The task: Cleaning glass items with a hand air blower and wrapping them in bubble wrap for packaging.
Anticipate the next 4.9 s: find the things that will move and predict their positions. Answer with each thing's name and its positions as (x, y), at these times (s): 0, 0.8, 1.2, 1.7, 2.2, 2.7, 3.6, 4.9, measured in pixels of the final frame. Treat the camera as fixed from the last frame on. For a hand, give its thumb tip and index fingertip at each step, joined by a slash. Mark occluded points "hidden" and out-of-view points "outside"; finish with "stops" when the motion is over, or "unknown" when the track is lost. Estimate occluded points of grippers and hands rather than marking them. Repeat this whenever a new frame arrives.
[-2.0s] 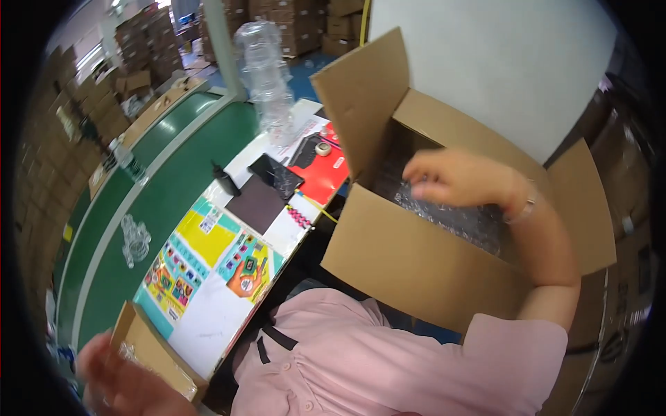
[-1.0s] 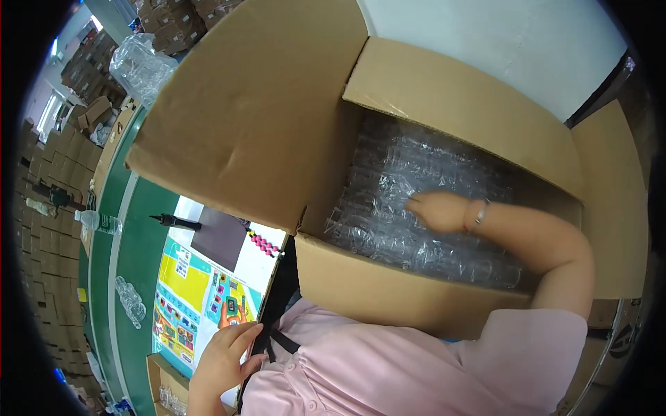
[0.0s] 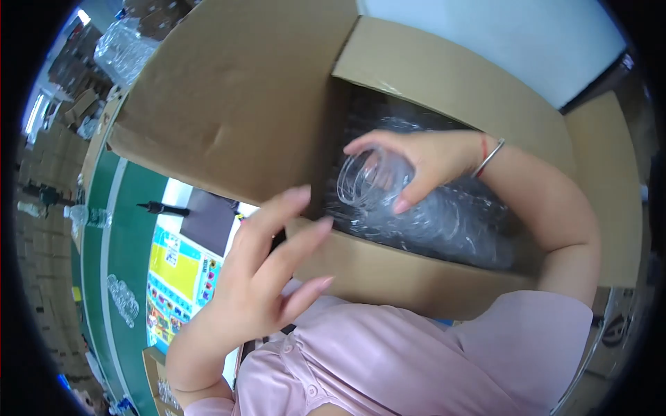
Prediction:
clear glass vessel: (416, 203) (459, 190) (494, 178) (215, 175) (130, 353) (103, 354) (104, 387) (125, 349)
clear glass vessel: hidden hidden hidden hidden (62, 319) hidden hidden (133, 277)
left hand: (326, 275)/(323, 232) (418, 242)/(404, 223) (450, 283)/(451, 239) (148, 362)/(131, 353) (151, 332)/(154, 315) (153, 312)/(159, 297) (112, 338)/(91, 330) (85, 341)/(55, 317)
right hand: (402, 215)/(357, 154) (397, 177)/(408, 175) (387, 177)/(389, 167) (481, 129)/(468, 102) unknown

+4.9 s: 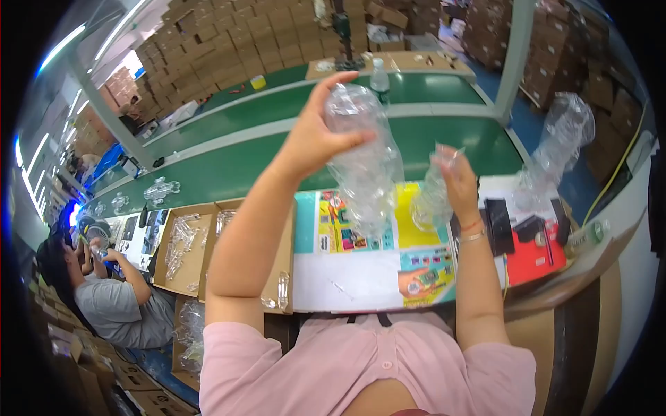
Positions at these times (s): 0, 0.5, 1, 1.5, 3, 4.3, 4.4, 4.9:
clear glass vessel: (356, 125) (223, 70) (318, 218) (315, 212) stops
clear glass vessel: hidden (361, 163) (361, 163) (361, 163) (363, 172) (307, 253) (303, 251) (300, 253)
clear plastic bags: (439, 177) (520, 169) (480, 220) (409, 202) (489, 213) (383, 198) (405, 174) (356, 292)
left hand: (375, 142)/(353, 76) (139, 43)/(169, 22) (313, 206)/(307, 189) (309, 200)/(309, 196) (365, 176)/(380, 139) (301, 259)/(303, 227) (303, 253)/(295, 222) (343, 323)/(309, 254)
right hand: (446, 165)/(440, 154) (576, 154)/(577, 137) (483, 179)/(477, 134) (370, 146)/(367, 135) (512, 129)/(504, 119) (389, 163)/(392, 159) (441, 121)/(440, 121) (380, 336)/(396, 304)

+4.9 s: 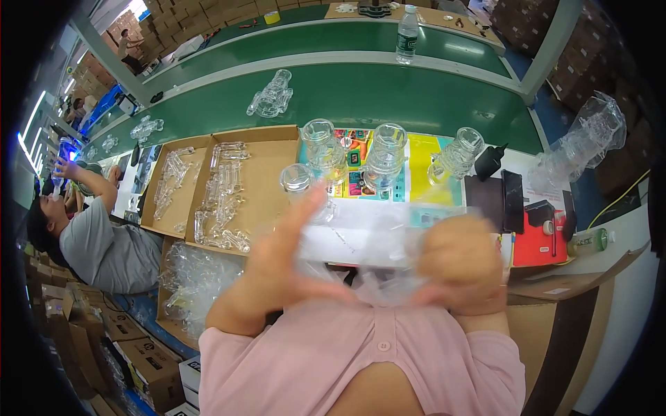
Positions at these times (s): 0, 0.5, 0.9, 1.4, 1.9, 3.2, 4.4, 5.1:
clear plastic bags: (375, 250) (138, 257) (212, 284) (206, 285) stops
black squeeze bottle with nozzle: (489, 162) (489, 162) (489, 162) (489, 162) (497, 162) (447, 208) (430, 233) (466, 215)
small clear glass tube: hidden hidden hidden hidden hidden (177, 162) (333, 238) (369, 238)
left hand: (353, 285)/(326, 194) (145, 266)/(130, 265) (240, 291)/(242, 290) (249, 287)/(249, 284) (215, 286)/(217, 281) (187, 177)/(180, 178) (326, 264)/(328, 230) (363, 254)/(350, 234)
right hand: (401, 309)/(424, 272) (355, 279)/(344, 262) (369, 254)/(366, 246) (533, 183)/(547, 185) (488, 161)/(514, 163) (462, 209)/(472, 181) (440, 256)/(455, 215) (522, 198)/(502, 173)

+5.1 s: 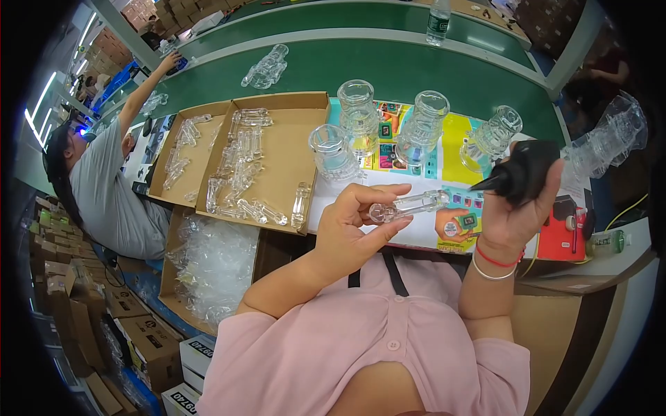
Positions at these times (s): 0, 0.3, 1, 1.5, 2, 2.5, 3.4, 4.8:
black squeeze bottle with nozzle: (526, 173) (498, 208) (478, 230) (479, 227) (478, 243) (464, 267) (471, 284) (507, 176)
small clear glass tube: (409, 206) (407, 201) (406, 201) (404, 200) (399, 198) (393, 205) (385, 231) (397, 177)
left hand: (401, 223)/(388, 200) (392, 226)/(381, 204) (388, 234)/(376, 209) (388, 229)/(376, 211) (383, 226)/(378, 204) (384, 227)/(383, 201) (385, 250)/(373, 212) (401, 186)/(395, 159)
right hand: (563, 172)/(543, 146) (535, 209)/(519, 172) (505, 247)/(502, 191) (504, 240)/(501, 189) (486, 266)/(503, 209) (442, 295)/(487, 252) (448, 325)/(496, 286) (526, 170)/(514, 167)

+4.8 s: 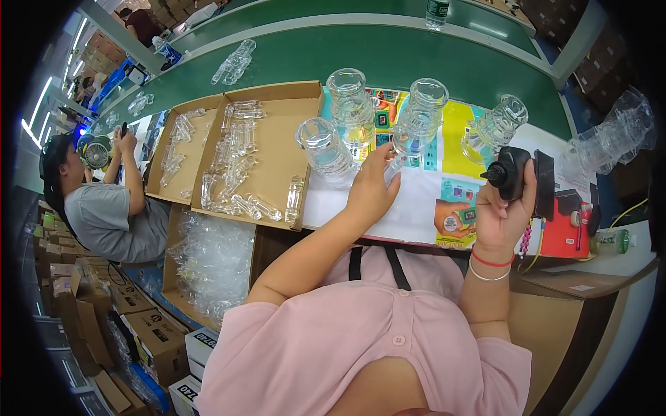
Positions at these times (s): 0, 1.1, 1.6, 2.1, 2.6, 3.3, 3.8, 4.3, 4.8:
black squeeze bottle with nozzle: (509, 174) (523, 171) (525, 171) (515, 195) (484, 257) (472, 264) (479, 250) (456, 292) (459, 316)
small clear glass tube: (393, 168) (380, 168) stops
small clear glass tube: (293, 200) (293, 200) (243, 161) (383, 212) (377, 204) (382, 205) (386, 214) (374, 213) (363, 239)
left hand: (398, 178)/(392, 149) (293, 198)/(280, 188) (253, 174)/(245, 161) (379, 243)/(359, 218) (371, 235)/(355, 212) (372, 237)/(352, 219) (372, 238)/(363, 221) (368, 233)/(370, 215) (372, 254)/(356, 210)
right hand: (531, 165)/(517, 162) (542, 166)/(525, 159) (546, 164)/(527, 161) (551, 184)/(523, 149) (509, 294)/(523, 201) (478, 298)/(508, 213) (496, 271)/(505, 199) (434, 314)/(488, 263) (449, 363)/(504, 300)

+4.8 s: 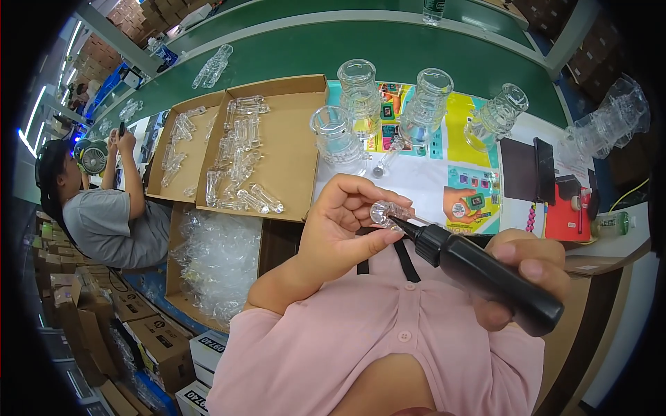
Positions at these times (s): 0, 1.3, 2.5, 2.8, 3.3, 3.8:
black squeeze bottle with nozzle: (493, 282) (530, 195) (521, 231) (522, 228) (558, 132) (558, 138)
small clear glass tube: (393, 216) (408, 205) (420, 197) (414, 197) (425, 206) (421, 211)
left hand: (395, 236)/(377, 193) (397, 224)/(380, 197) (415, 218)/(404, 194) (410, 217)/(399, 193) (415, 215)/(407, 183) (415, 191)/(427, 182)
right hand: (488, 331)/(533, 260) (570, 200)/(575, 146) (532, 283)/(579, 211) (538, 273)/(578, 201) (570, 160)/(557, 131) (559, 148)/(555, 136)

